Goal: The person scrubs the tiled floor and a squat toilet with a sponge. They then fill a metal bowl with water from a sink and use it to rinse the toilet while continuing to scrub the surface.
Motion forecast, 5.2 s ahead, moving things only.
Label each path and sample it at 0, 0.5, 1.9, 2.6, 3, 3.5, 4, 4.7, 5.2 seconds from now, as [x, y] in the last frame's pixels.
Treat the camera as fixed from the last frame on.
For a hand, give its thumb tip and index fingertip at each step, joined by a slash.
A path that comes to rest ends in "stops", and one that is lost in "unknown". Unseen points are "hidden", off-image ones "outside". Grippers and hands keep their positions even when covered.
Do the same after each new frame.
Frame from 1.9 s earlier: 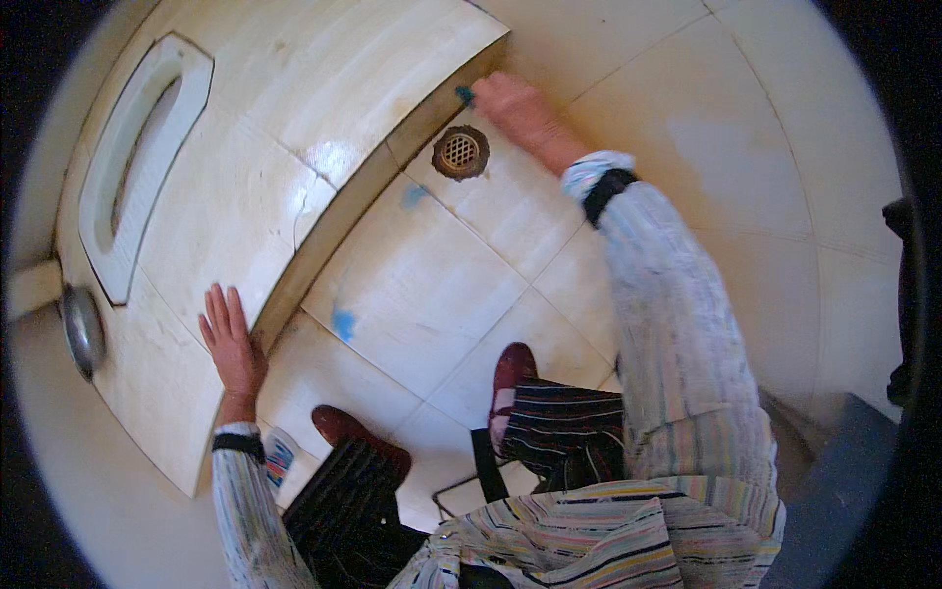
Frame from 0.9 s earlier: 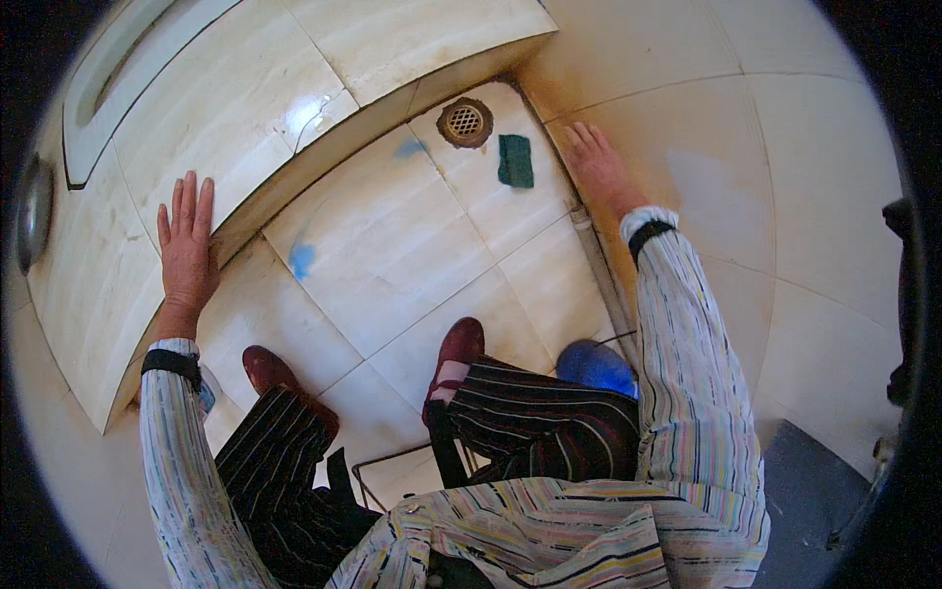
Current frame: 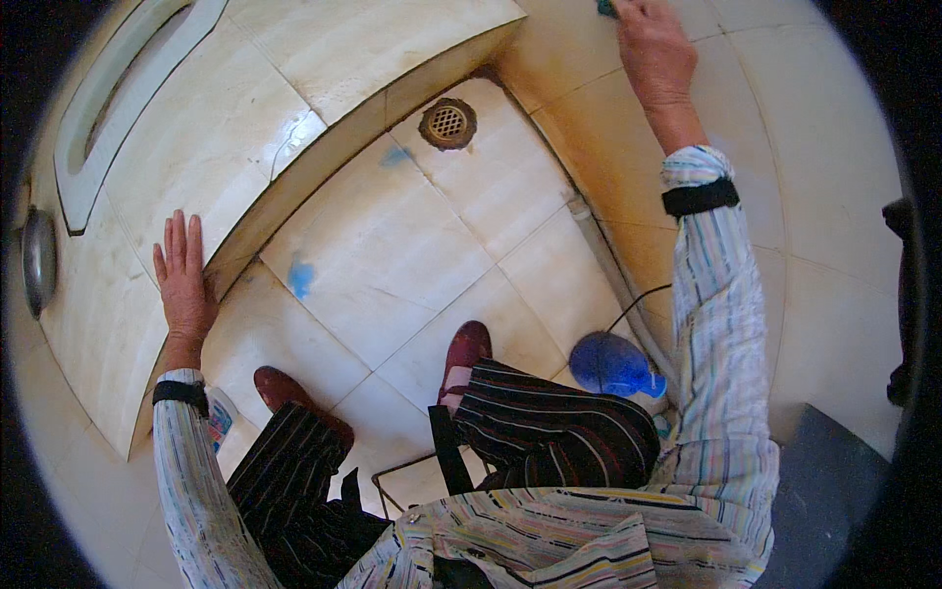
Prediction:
green scouring sponge: [606, 7] hidden [519, 38] [533, 51] [577, 157] [554, 162] [522, 65] [552, 29] [571, 26]
right hand: [619, 39]/[608, 21] [581, 161]/[583, 156] [526, 55]/[534, 46] [540, 70]/[542, 55] [579, 156]/[585, 149] [550, 148]/[547, 134] [524, 76]/[534, 64] [562, 41]/[564, 35] [579, 43]/[581, 35]

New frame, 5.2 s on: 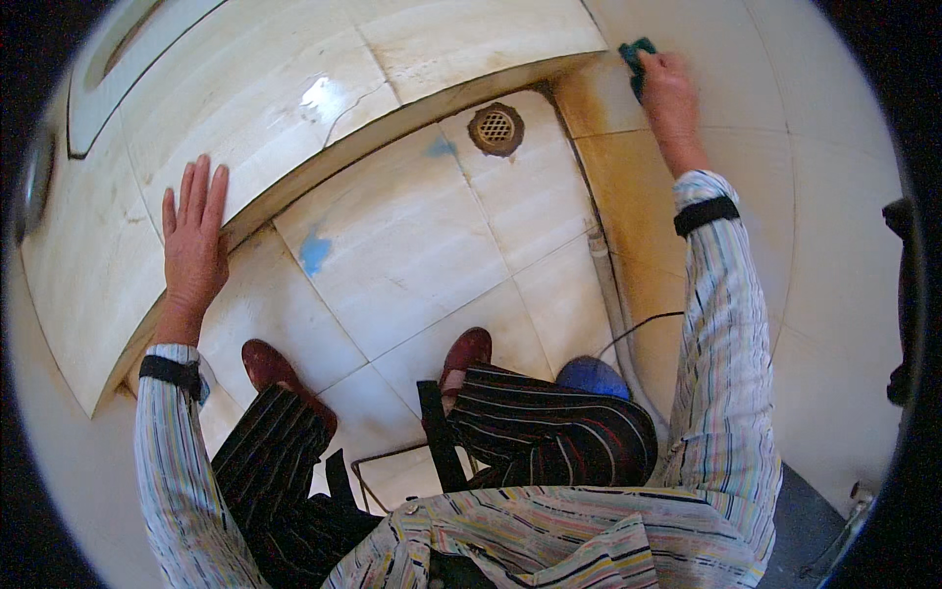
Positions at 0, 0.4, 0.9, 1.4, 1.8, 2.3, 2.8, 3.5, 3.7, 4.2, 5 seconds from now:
green scouring sponge: [636, 60] [561, 82] [582, 176] [559, 98] [573, 73] [632, 80] [578, 90] [616, 64] [579, 70] [576, 158] [561, 128]
right hand: [639, 79]/[642, 71] [564, 95]/[566, 93] [582, 176]/[586, 175] [566, 117]/[570, 113] [574, 101]/[577, 95] [645, 91]/[646, 92] [576, 94]/[582, 90] [627, 76]/[627, 73] [577, 87]/[582, 86] [573, 163]/[573, 164] [564, 144]/[569, 142]

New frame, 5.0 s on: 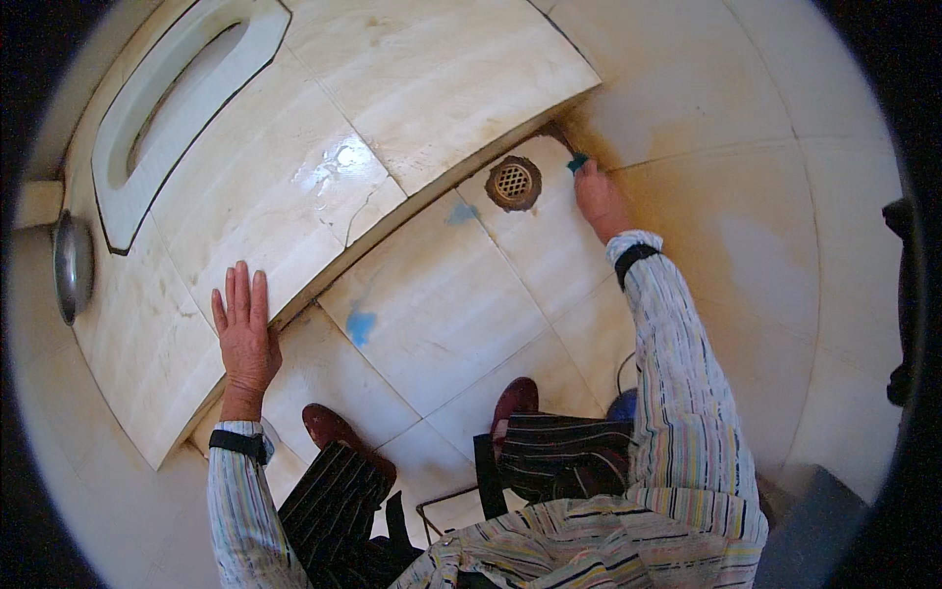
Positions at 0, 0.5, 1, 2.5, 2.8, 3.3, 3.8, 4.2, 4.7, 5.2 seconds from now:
green scouring sponge: [577, 163] [593, 254] [620, 261] [658, 341] [616, 252] [677, 320] [673, 349] [655, 275] [624, 267] [656, 359]
right hand: [583, 179]/[587, 175] [601, 261]/[601, 253] [634, 271]/[629, 269] [657, 332]/[655, 337] [627, 258]/[622, 256] [680, 319]/[675, 315] [668, 340]/[663, 347] [648, 276]/[641, 284] [609, 270]/[614, 267] [646, 355]/[643, 365]

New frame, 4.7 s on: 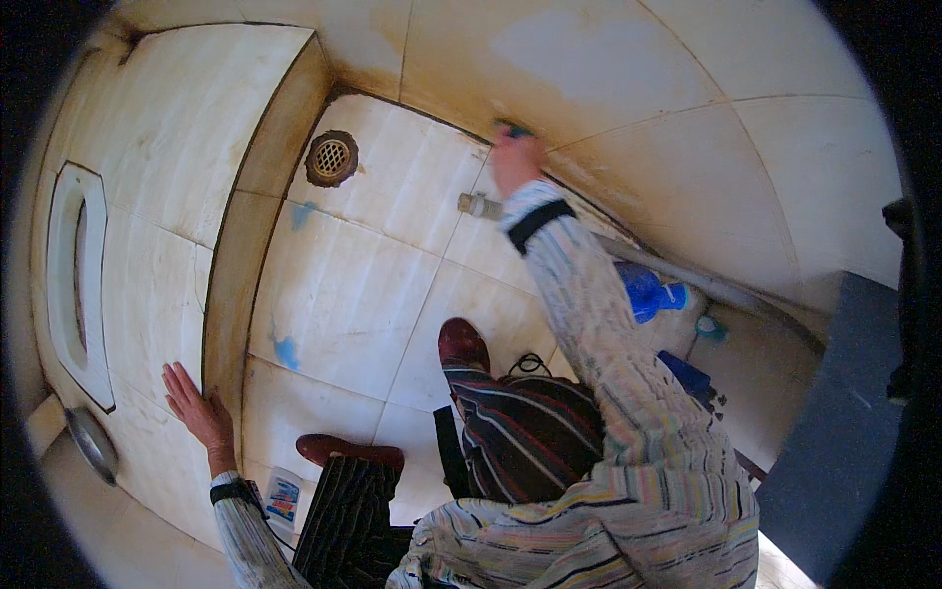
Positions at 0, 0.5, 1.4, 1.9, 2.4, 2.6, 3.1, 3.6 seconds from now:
green scouring sponge: [514, 131] [618, 210] [567, 174] [533, 152] [413, 79] [501, 128] [496, 76] [463, 105]
right hand: [496, 143]/[505, 137] [604, 211]/[608, 222] [564, 189]/[569, 191] [517, 147]/[528, 163] [406, 88]/[414, 105] [490, 132]/[500, 142] [494, 98]/[486, 105] [457, 100]/[473, 118]

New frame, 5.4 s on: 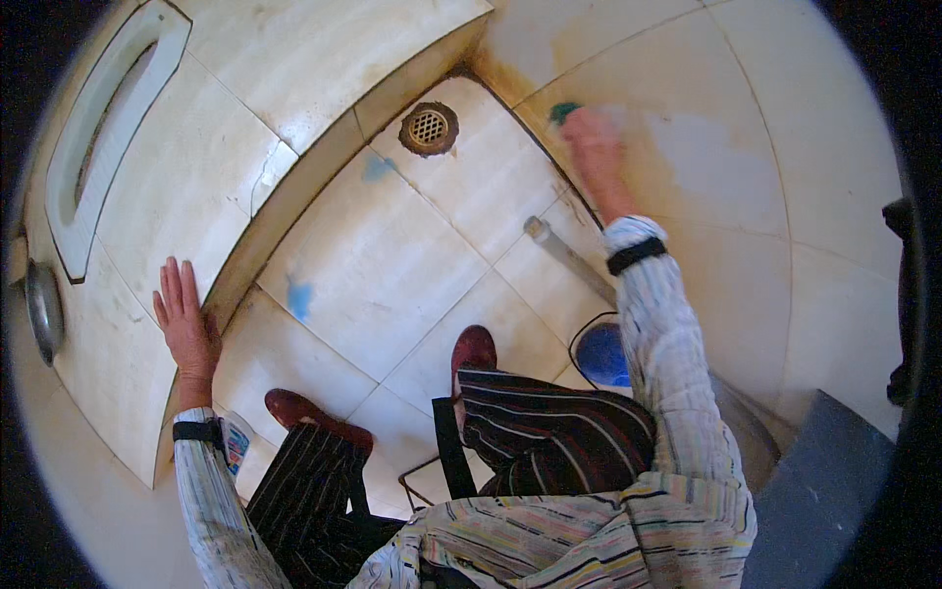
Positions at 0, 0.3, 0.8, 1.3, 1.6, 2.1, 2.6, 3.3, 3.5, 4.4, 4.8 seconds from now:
green scouring sponge: [564, 112] [564, 80] [619, 81] [536, 95] [712, 31] [527, 88] hidden hidden [875, 138] [782, 32] [561, 83]
left hand: [198, 311]/[183, 261] [195, 312]/[181, 261] [197, 314]/[183, 263] [198, 309]/[185, 261] [198, 307]/[189, 255] [197, 312]/[189, 260] [192, 315]/[196, 258] [169, 423]/[151, 383] [207, 359]/[174, 314] [210, 300]/[169, 266] [207, 304]/[169, 269]
right hand: [563, 136]/[561, 134] [570, 110]/[570, 104] [625, 115]/[611, 104] [543, 110]/[544, 110] [694, 69]/[686, 68] [529, 99]/[534, 98] [848, 113]/[845, 114] [876, 174]/[868, 173] [862, 158]/[854, 160] [770, 64]/[766, 65] [568, 95]/[571, 96]

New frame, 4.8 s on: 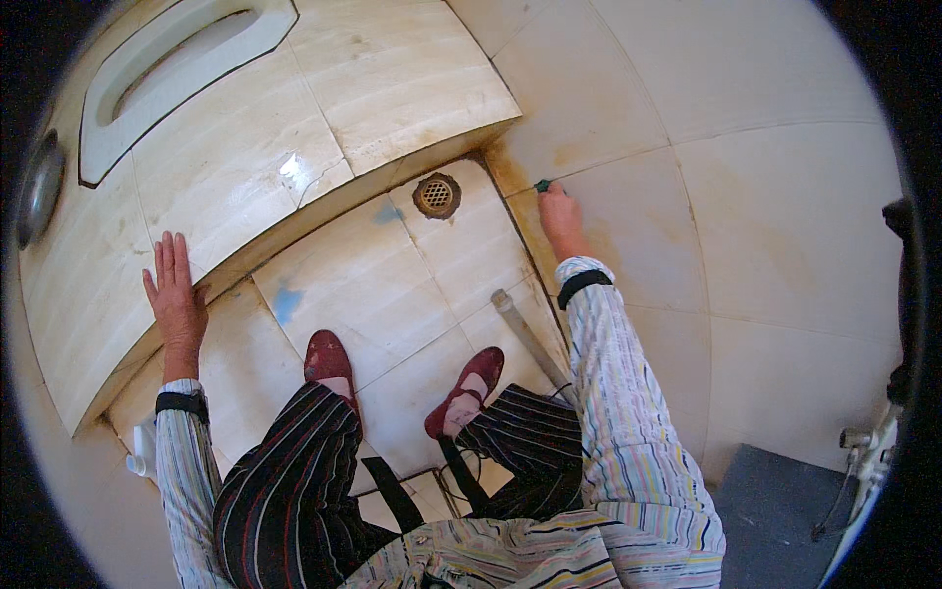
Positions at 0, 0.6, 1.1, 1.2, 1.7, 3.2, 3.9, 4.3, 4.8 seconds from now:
green scouring sponge: [543, 186] [557, 129] [503, 208] [493, 173] [504, 217] [501, 180] [499, 166] [488, 156] [497, 143]
right hand: [546, 196]/[548, 197] [559, 150]/[560, 151] [504, 215]/[509, 215] [495, 187]/[499, 189] [505, 221]/[510, 220] [493, 201]/[494, 193] [499, 191]/[494, 175] [486, 176]/[483, 172] [491, 166]/[486, 149]

